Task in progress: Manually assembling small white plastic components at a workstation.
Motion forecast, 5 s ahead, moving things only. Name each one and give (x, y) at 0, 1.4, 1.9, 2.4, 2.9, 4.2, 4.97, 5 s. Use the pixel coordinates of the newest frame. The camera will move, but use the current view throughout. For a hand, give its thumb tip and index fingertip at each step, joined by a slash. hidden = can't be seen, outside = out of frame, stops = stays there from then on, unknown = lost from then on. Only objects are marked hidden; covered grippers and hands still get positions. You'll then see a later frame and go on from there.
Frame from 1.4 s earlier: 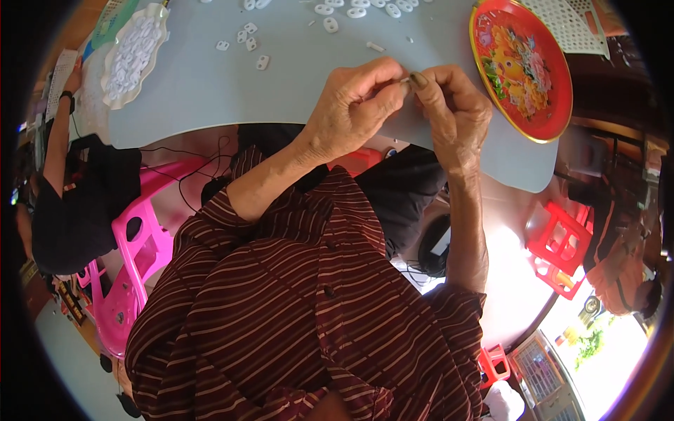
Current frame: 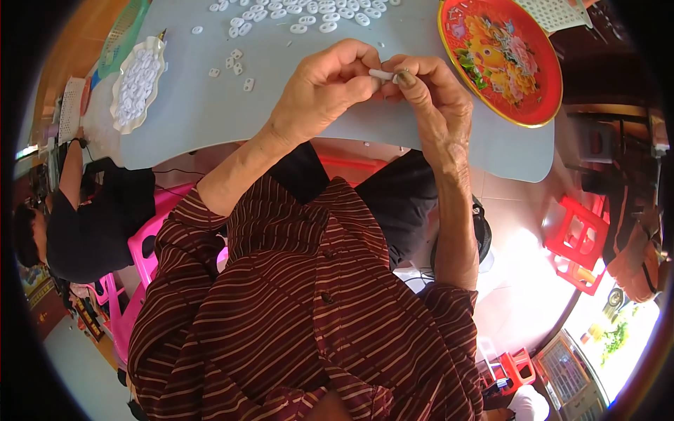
white two-hole plastic insert: (397, 78) hidden hidden (387, 84) (384, 88) hidden hidden hidden
white oval plastic shell: (381, 75) (385, 62) (399, 68) (387, 72) (387, 78) (393, 77) (332, 46) (307, 65)
left hand: (374, 81)/(378, 75) (380, 57)/(376, 69) (389, 66)/(381, 77) (377, 65)/(369, 76) (373, 72)/(368, 77) (381, 73)/(373, 82) (307, 140)/(306, 153) (302, 140)/(300, 155)
right hand: (402, 74)/(396, 71) (391, 81)/(396, 58) (399, 80)/(404, 59) (372, 93)/(388, 63) (370, 96)/(385, 71) (387, 85)/(391, 73) (301, 42)/(293, 31) (279, 70)/(269, 59)

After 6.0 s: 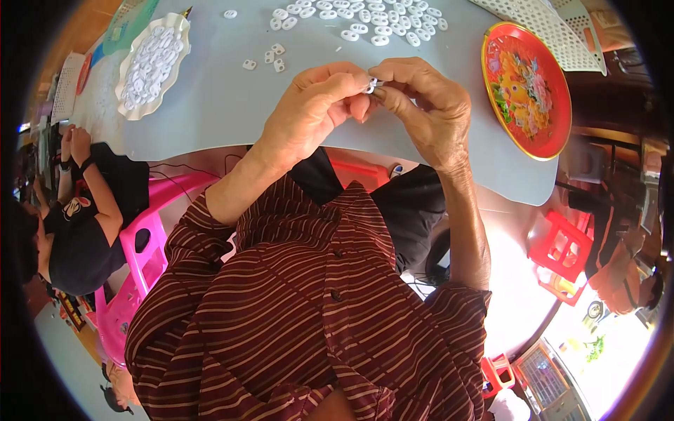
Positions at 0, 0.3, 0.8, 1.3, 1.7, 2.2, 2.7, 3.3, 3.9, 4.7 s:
white two-hole plastic insert: (371, 85) (380, 86) (377, 100) (376, 104) (364, 108) (356, 104) (357, 107) (361, 106) (391, 97) (405, 92)
left hand: (359, 75)/(367, 93) (378, 85)/(379, 90) (374, 101)/(373, 106) (374, 105)/(371, 108) (362, 109)/(360, 107) (360, 104)/(359, 105) (360, 104)/(359, 105) (363, 105)/(362, 106) (389, 96)/(389, 100) (404, 92)/(404, 95)
right hand: (379, 92)/(375, 77) (390, 87)/(386, 78) (409, 31)/(404, 23) (418, 24)/(411, 14) (468, 50)/(467, 46) (528, 117)/(526, 109) (526, 117)/(522, 109) (525, 107)/(526, 104) (405, 92)/(402, 86) (419, 90)/(425, 69)

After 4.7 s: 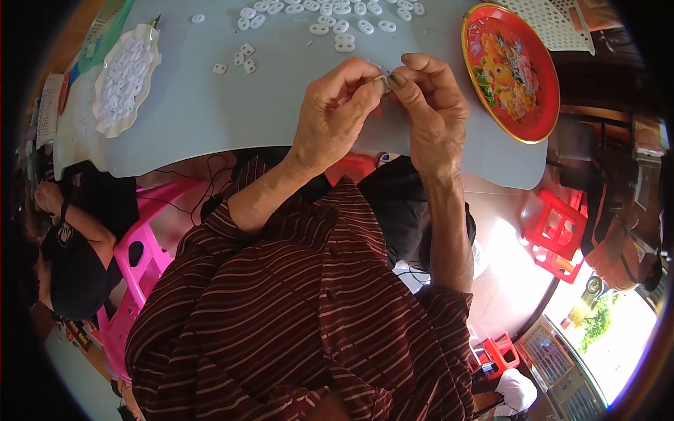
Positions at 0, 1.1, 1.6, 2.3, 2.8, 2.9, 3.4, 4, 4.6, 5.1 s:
white two-hole plastic insert: (383, 83) (386, 90) (386, 89) (392, 81) (390, 86) (389, 87) (399, 80) (390, 90) (396, 87) (397, 83)
white oval plastic shell: (344, 47) (344, 47) (344, 47) (352, 44) (354, 49) (363, 52) (382, 65) (382, 72) (399, 73) (400, 70)
left hand: (382, 84)/(381, 86) (385, 93)/(384, 100) (384, 89)/(382, 96) (345, 57)/(346, 44) (349, 55)/(345, 48) (355, 52)/(356, 54) (374, 58)/(384, 65) (376, 65)/(375, 71) (398, 71)/(397, 71) (394, 64)/(391, 71)
right hand: (398, 80)/(403, 58) (396, 83)/(391, 86) (410, 74)/(398, 84) (398, 83)/(395, 87) (396, 85)/(394, 86) (396, 87)/(392, 88) (408, 81)/(400, 77) (393, 88)/(393, 75) (403, 83)/(407, 62) (406, 81)/(408, 63)

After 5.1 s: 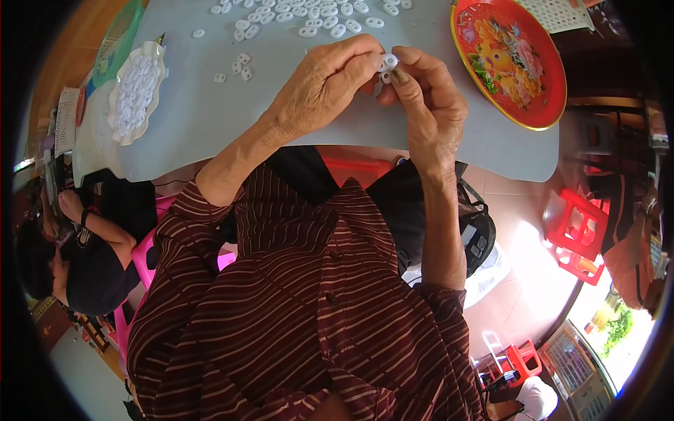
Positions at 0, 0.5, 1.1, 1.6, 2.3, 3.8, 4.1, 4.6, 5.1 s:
white oval plastic shell: (388, 63) (387, 64) (392, 66) (385, 69) (380, 81) hidden hidden (352, 65) hidden
white two-hole plastic insert: (246, 74) (246, 74) (246, 74) (246, 74) (246, 74) (246, 74) (251, 72) (303, 65) (339, 78)
left hand: (378, 58)/(380, 66) (377, 62)/(371, 63) (385, 62)/(375, 69) (377, 66)/(369, 67) (373, 75)/(367, 74) (342, 119)/(340, 111) (354, 140)/(346, 131) (295, 56)/(323, 75) (339, 66)/(343, 83)
right hand: (394, 74)/(396, 55) (389, 77)/(396, 57) (394, 78)/(401, 58) (370, 90)/(387, 59) (367, 94)/(385, 82) (264, 54)/(254, 45) (263, 69)/(256, 64) (318, 69)/(318, 64) (350, 73)/(348, 72)

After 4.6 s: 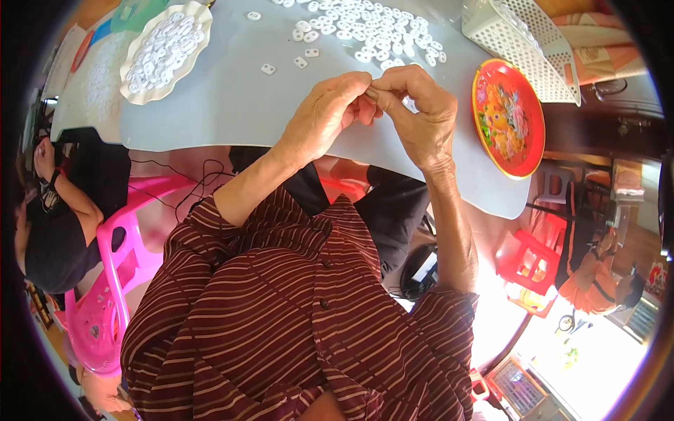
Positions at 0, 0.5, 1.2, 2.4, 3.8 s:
white two-hole plastic insert: (371, 88) (391, 109) (388, 115) (392, 117) (398, 119)
left hand: (358, 76)/(374, 101) (392, 99)/(383, 112) (377, 110)/(374, 115) (385, 114)/(377, 123) (392, 120)/(384, 124)
right hand: (374, 95)/(376, 91) (395, 106)/(391, 104) (509, 119)/(509, 116) (404, 107)/(404, 99) (400, 106)/(399, 117)

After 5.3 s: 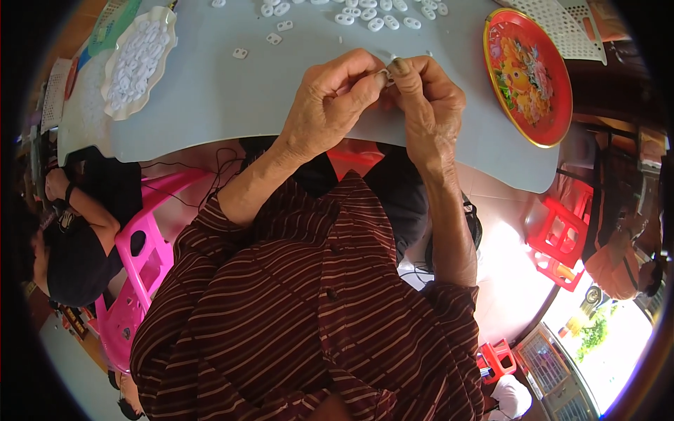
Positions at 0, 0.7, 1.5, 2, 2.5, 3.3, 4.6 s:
white two-hole plastic insert: (386, 77) (391, 77) (405, 71) (398, 73) (395, 67) (393, 73) (392, 77)
left hand: (384, 78)/(379, 84) (372, 31)/(371, 23) (392, 76)/(399, 57) (393, 69)/(385, 77) (385, 47)/(393, 54) (395, 55)/(384, 64) (382, 58)/(367, 65)
right hand: (392, 69)/(389, 75) (397, 78)/(394, 77) (416, 71)/(406, 69) (407, 72)/(401, 68) (401, 75)/(401, 67) (401, 76)/(410, 62) (376, 81)/(397, 63)

